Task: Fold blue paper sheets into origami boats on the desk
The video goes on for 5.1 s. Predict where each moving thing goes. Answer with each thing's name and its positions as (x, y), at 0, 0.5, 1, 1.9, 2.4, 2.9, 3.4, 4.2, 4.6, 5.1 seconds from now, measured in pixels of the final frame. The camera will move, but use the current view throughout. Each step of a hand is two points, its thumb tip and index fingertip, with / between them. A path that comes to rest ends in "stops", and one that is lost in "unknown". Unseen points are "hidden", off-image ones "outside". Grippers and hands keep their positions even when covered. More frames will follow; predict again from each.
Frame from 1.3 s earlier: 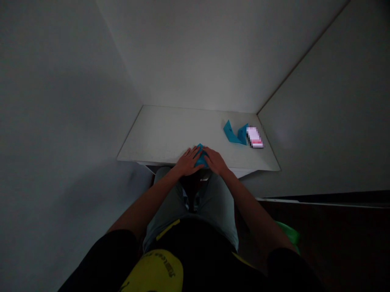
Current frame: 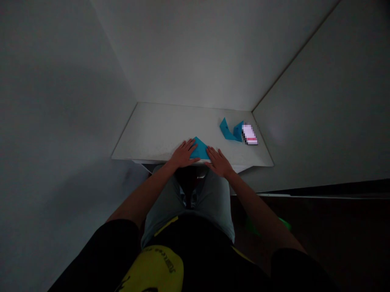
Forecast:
blue origami paper sheet: (199, 149) (195, 151) (196, 153) (194, 151) (195, 155) (195, 154) (196, 150) (195, 161) stops
left hand: (199, 159)/(198, 145) (189, 163)/(191, 150) (187, 156)/(188, 156) (193, 165)/(194, 152) (182, 166)/(189, 155) (181, 159)/(183, 158) (183, 146)/(180, 144) (178, 165)/(183, 157) (182, 159)/(183, 157) (182, 159)/(180, 151)
right hand: (205, 163)/(205, 149) (206, 164)/(204, 151) (206, 162)/(205, 155) (194, 164)/(194, 152) (203, 166)/(202, 154) (209, 162)/(207, 160) (209, 146)/(211, 144) (210, 169)/(206, 157) (209, 161)/(206, 158) (208, 159)/(208, 150)

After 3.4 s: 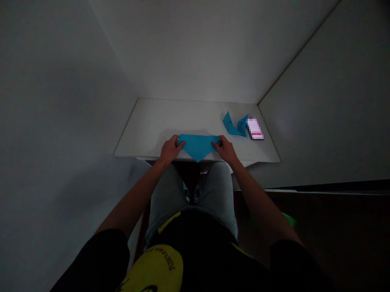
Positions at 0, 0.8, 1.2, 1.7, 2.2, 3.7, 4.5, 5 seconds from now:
blue origami paper sheet: (198, 146) (197, 157) (197, 157) (198, 156) (199, 152) (201, 160) (200, 145) (201, 144)
left hand: (184, 142)/(181, 140) (180, 161)/(185, 153) (184, 155)/(185, 153) (184, 155)/(182, 147) (183, 147)/(187, 145) (185, 156)/(186, 155) (189, 151)/(189, 151) (192, 151)/(192, 144)
right hand: (212, 142)/(214, 140) (212, 165)/(208, 153) (212, 157)/(209, 154) (210, 155)/(211, 145) (213, 147)/(213, 146) (213, 158)/(212, 155) (210, 154)/(211, 149) (211, 151)/(212, 146)

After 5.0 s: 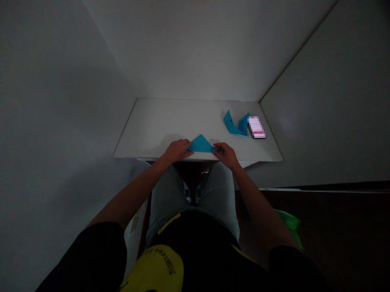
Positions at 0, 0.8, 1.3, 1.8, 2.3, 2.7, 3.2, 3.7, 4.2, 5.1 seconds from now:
blue origami paper sheet: (201, 144) (202, 144) (206, 142) (205, 135) (197, 143) (197, 140) (196, 140) (197, 142) (198, 142) (195, 141)
left hand: (191, 152)/(192, 145) (194, 152)/(193, 147) (198, 148)/(201, 142) (199, 145)/(202, 137) (190, 140)/(192, 134) (189, 139)/(192, 137) (193, 144)/(192, 134) (190, 148)/(192, 135) (190, 139)/(191, 138) (191, 143)/(191, 137)
right hand: (211, 151)/(212, 145) (210, 151)/(212, 145) (209, 149)/(214, 140) (203, 142)/(204, 139) (205, 141)/(202, 134) (207, 141)/(203, 140) (201, 149)/(201, 137) (204, 142)/(202, 138) (204, 141)/(205, 142) (203, 142)/(203, 143)

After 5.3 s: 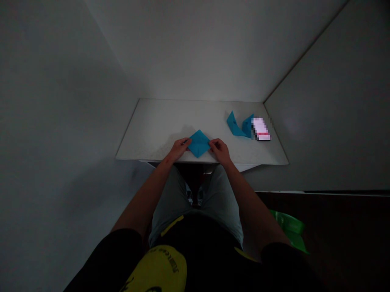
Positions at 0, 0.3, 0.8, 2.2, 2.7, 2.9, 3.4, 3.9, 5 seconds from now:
left hand: (193, 140)/(193, 141) (194, 141)/(192, 138) (196, 146)/(195, 141) (202, 148)/(202, 143) (202, 147)/(202, 144) (202, 151)/(202, 144) (201, 153)/(202, 141) (196, 146)/(201, 141) (197, 139)/(198, 142)
right hand: (209, 142)/(210, 144) (206, 145)/(205, 141) (205, 146)/(207, 142) (202, 146)/(203, 137) (203, 152)/(200, 141) (203, 152)/(201, 140) (205, 151)/(202, 138) (208, 146)/(205, 139) (210, 140)/(210, 145)

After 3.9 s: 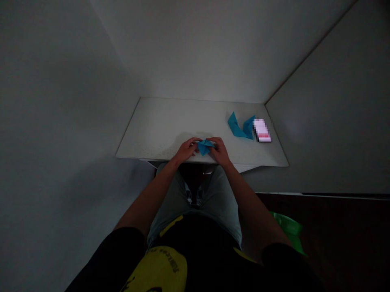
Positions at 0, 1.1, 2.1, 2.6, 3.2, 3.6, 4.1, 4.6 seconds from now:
blue origami paper sheet: (205, 147) (204, 143) (204, 138) (202, 143) (203, 142) (202, 141) (201, 141) (199, 140)
left hand: (197, 146)/(201, 141) (198, 139)/(199, 142) (190, 133)/(187, 138) (201, 145)/(198, 144) (194, 134)/(196, 143) (187, 132)/(189, 138) (184, 132)/(186, 138) (181, 131)/(187, 134)
right hand: (209, 146)/(206, 140) (211, 140)/(210, 145) (218, 137)/(218, 142) (205, 147)/(209, 146) (217, 138)/(213, 152) (217, 138)/(214, 152) (216, 139)/(213, 151) (213, 141)/(214, 138)

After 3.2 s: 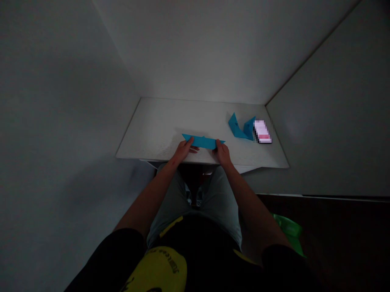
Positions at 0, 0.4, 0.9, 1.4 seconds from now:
left hand: (195, 135)/(196, 143) (188, 133)/(189, 139) (184, 132)/(187, 139) (182, 131)/(187, 135)
right hand: (217, 139)/(213, 153) (218, 139)/(214, 153) (216, 140)/(214, 152) (213, 141)/(214, 139)

